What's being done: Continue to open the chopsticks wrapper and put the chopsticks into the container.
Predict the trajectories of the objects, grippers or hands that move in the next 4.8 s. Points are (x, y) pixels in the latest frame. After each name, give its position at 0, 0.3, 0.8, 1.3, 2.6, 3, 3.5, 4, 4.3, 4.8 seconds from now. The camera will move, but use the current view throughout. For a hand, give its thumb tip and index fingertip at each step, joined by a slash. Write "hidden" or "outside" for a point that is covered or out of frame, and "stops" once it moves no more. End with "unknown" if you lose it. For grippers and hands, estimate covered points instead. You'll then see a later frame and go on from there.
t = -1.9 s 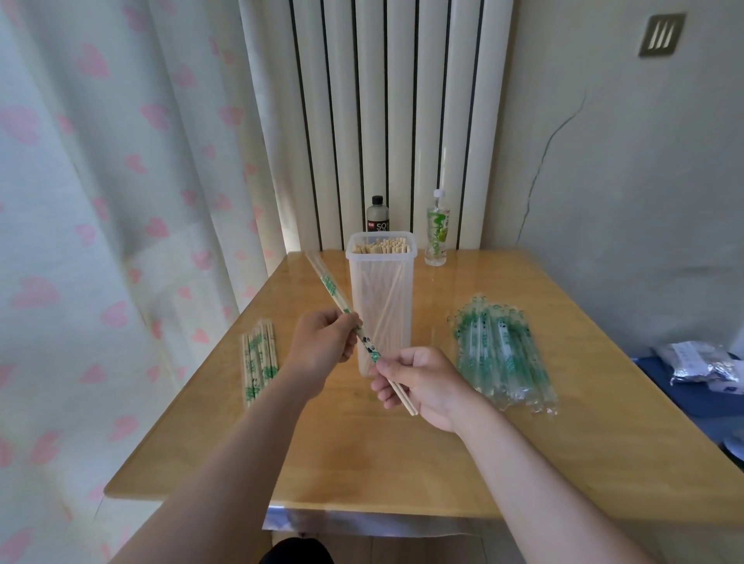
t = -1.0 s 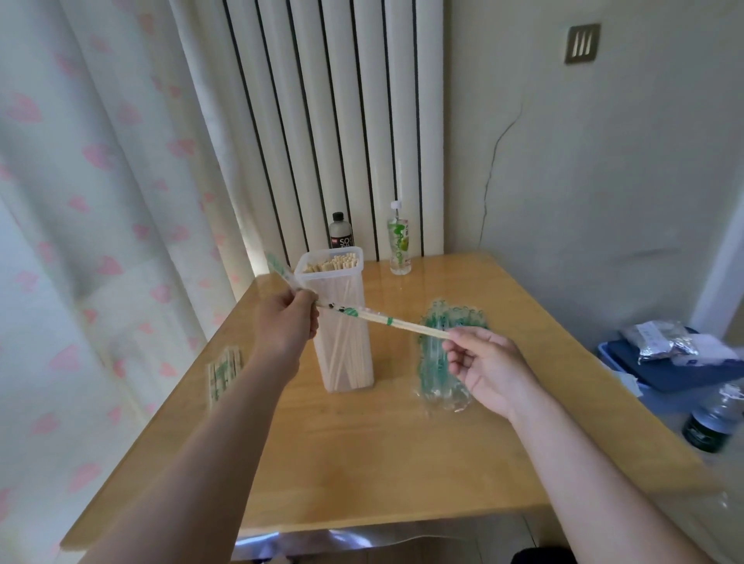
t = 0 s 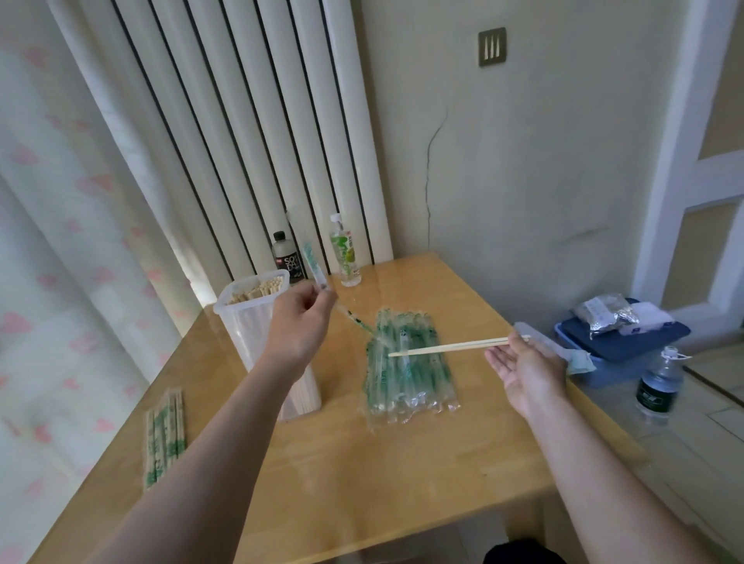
clear green-printed chopstick wrapper: (331, 299) (359, 300) (381, 365) (376, 371) hidden hidden hidden hidden hidden hidden
left hand: (331, 287)/(329, 310) (356, 302)/(362, 298) (375, 341)/(390, 332) (360, 341)/(375, 335) (179, 382)/(198, 379) (150, 423)/(169, 424) (136, 460)/(145, 454) (158, 450)/(153, 449) stops
right hand: (505, 339)/(504, 339) (508, 346)/(505, 346) (509, 344)/(507, 344) (509, 346)/(506, 345) (224, 286)/(241, 302) (217, 281)/(239, 300) (173, 443)/(186, 450) (175, 453)/(187, 455) stops

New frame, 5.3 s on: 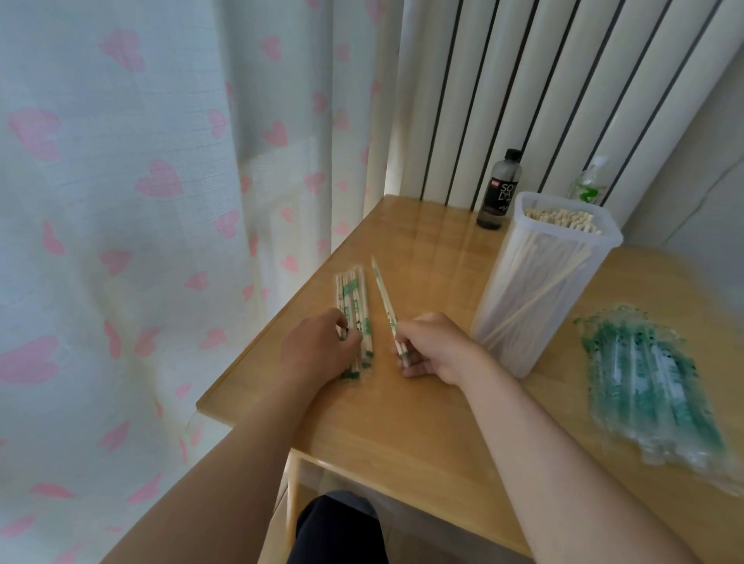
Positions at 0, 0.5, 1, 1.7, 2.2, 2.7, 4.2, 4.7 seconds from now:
pair of wooden chopsticks: (389, 313) (399, 295) (468, 272) (497, 284) (504, 296) (512, 301) (571, 198) hidden
clear green-printed chopstick wrapper: (389, 313) (398, 292) (468, 266) (496, 246) (502, 235) (456, 202) (483, 190) (491, 211)
left hand: (356, 324)/(348, 324) (407, 279)/(407, 304) (490, 284)/(481, 300) (526, 267)/(520, 290) (532, 253)/(526, 271) (481, 206)/(487, 223) (506, 197)/(504, 213) (514, 212)/(505, 231)
right hand: (398, 337)/(396, 341) (415, 349)/(428, 343) (477, 343)/(474, 341) (513, 326)/(521, 320) (522, 328)/(524, 326) (573, 364)/(558, 356) (606, 165)/(610, 158) (595, 176)/(573, 183)

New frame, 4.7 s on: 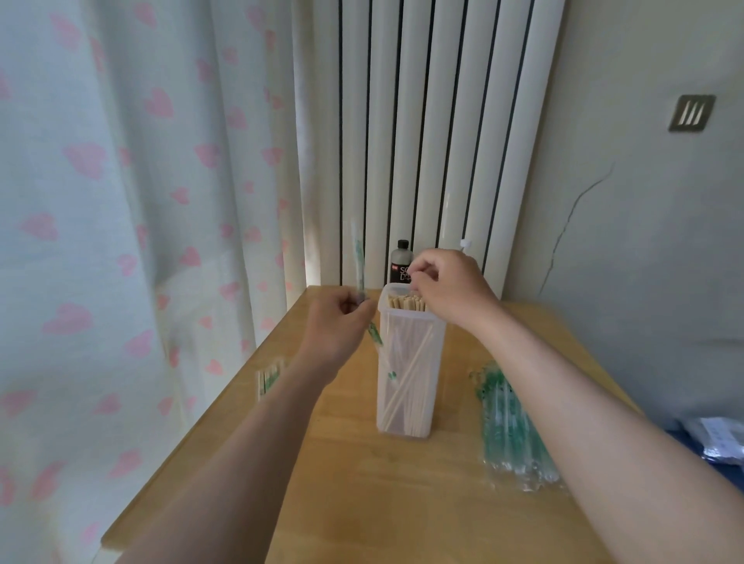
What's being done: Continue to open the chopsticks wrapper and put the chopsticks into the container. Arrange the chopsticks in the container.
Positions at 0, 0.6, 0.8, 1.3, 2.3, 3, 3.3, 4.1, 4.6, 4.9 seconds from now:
tall translucent plastic container: (409, 363) (409, 363) (409, 363) (409, 363) (409, 363) (410, 359) (412, 354) (409, 348) (398, 364) (389, 369)
clear green-printed chopstick wrapper: (364, 301) (525, 320) (555, 321) (494, 381) hidden hidden hidden hidden hidden hidden
left hand: (370, 304)/(367, 318) (524, 337)/(518, 353) (520, 323)/(533, 328) (499, 371)/(493, 353) (501, 351)/(509, 349) (414, 355)/(405, 333) (419, 326)/(414, 320) (410, 329)/(405, 308) (394, 356)/(385, 323) (383, 375)/(370, 334)
right hand: (421, 271)/(408, 277) (531, 284)/(541, 298) (595, 321)/(572, 316) (596, 414)/(577, 412) (571, 370)/(551, 367) (412, 387)/(420, 337) (404, 345)/(417, 325) (405, 349)/(421, 316) (401, 383)/(414, 333) (399, 396)/(401, 344)

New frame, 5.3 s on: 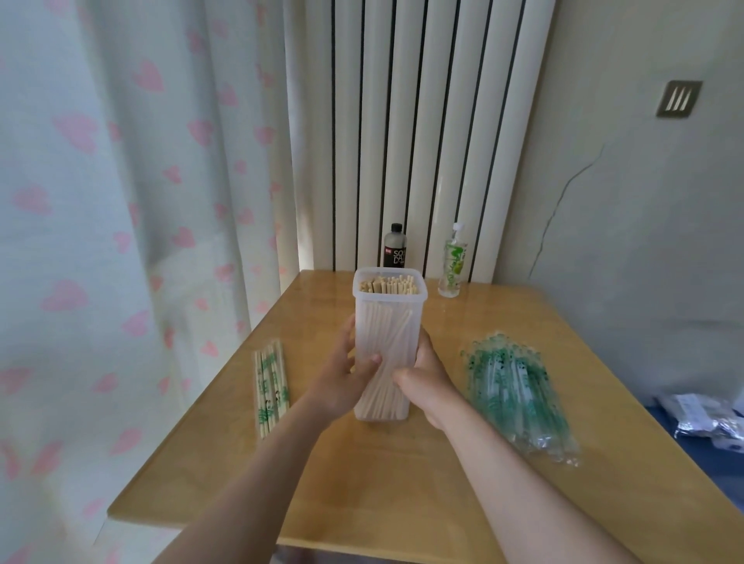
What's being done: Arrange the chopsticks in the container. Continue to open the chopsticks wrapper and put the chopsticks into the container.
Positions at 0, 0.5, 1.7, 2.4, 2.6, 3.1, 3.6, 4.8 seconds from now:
pair of wooden chopsticks: (281, 381) (281, 381) (284, 381) (308, 345) (331, 347) (348, 336) (389, 335) (460, 250)
clear green-printed chopstick wrapper: (281, 381) (281, 381) (281, 378) (301, 335) (321, 328) (324, 301) (341, 308) (318, 250)
left hand: (381, 354)/(363, 314) (265, 383)/(275, 379) (259, 399)/(263, 399) (312, 343)/(319, 362) (337, 342)/(343, 362) (341, 314)/(347, 332) (352, 305)/(359, 326) (334, 266)/(335, 279)
right hand: (392, 374)/(396, 326) (353, 423)/(354, 433) (303, 399)/(299, 407) (326, 378)/(327, 369) (344, 371)/(347, 364) (378, 377)/(376, 369) (442, 368)/(437, 361) (512, 230)/(507, 236)

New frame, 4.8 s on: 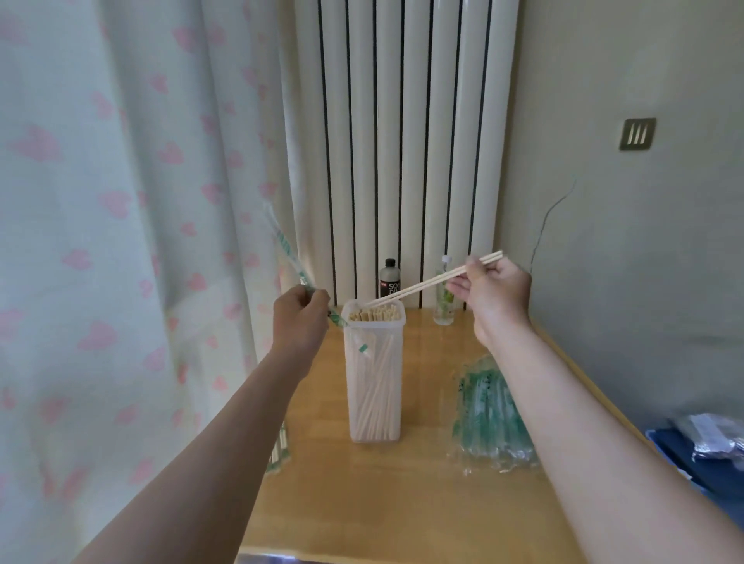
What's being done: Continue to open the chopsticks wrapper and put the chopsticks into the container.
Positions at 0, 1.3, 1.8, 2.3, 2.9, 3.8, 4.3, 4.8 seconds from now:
clear green-printed chopstick wrapper: (308, 286) (337, 304) (471, 381) (465, 404) (467, 417) hidden hidden hidden
left hand: (322, 299)/(323, 311) (349, 314)/(344, 336) (462, 357)/(478, 357) (468, 380)/(470, 377) (469, 374)/(475, 376) (323, 410)/(329, 419) (269, 436)/(275, 422) (267, 438)/(278, 432)
right hand: (471, 261)/(467, 266) (363, 296)/(363, 305) (519, 312)/(506, 319) (568, 416)/(561, 417) (565, 415)/(558, 419) (376, 424)/(368, 428) (288, 434)/(287, 442) (275, 441)/(293, 442)

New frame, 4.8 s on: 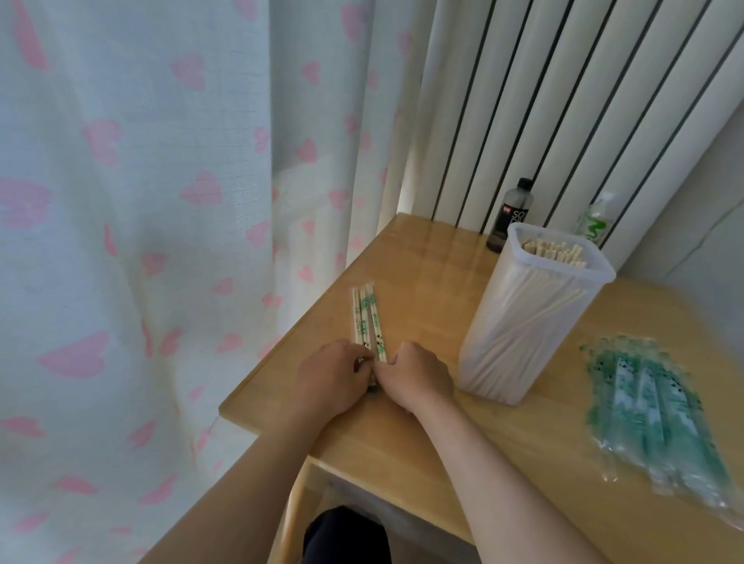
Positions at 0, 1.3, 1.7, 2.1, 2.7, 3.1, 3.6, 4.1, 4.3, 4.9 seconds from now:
pair of wooden chopsticks: (378, 330) (418, 309) (441, 308) (456, 320) (457, 324) (510, 338) (591, 337) (634, 339) (641, 327) (597, 221)
clear green-printed chopstick wrapper: (378, 330) (416, 301) (440, 299) (458, 284) (435, 267) (453, 265) (477, 282) (417, 259) (427, 216) (441, 168)
left hand: (365, 356)/(375, 352) (431, 305)/(425, 325) (456, 291)/(451, 310) (480, 295)/(473, 314) (452, 249)/(445, 271) (483, 252)/(478, 267) (556, 313)/(559, 316) (500, 281)/(498, 281) (509, 243)/(512, 242) (503, 209)/(517, 209)
right hand: (374, 362)/(391, 368) (440, 380)/(443, 365) (455, 377)/(461, 362) (465, 370)/(468, 352) (487, 398)/(474, 388) (564, 407)/(555, 394) (700, 388)/(695, 380) (717, 361)/(700, 356) (723, 334)/(713, 338) (641, 184)/(631, 200)

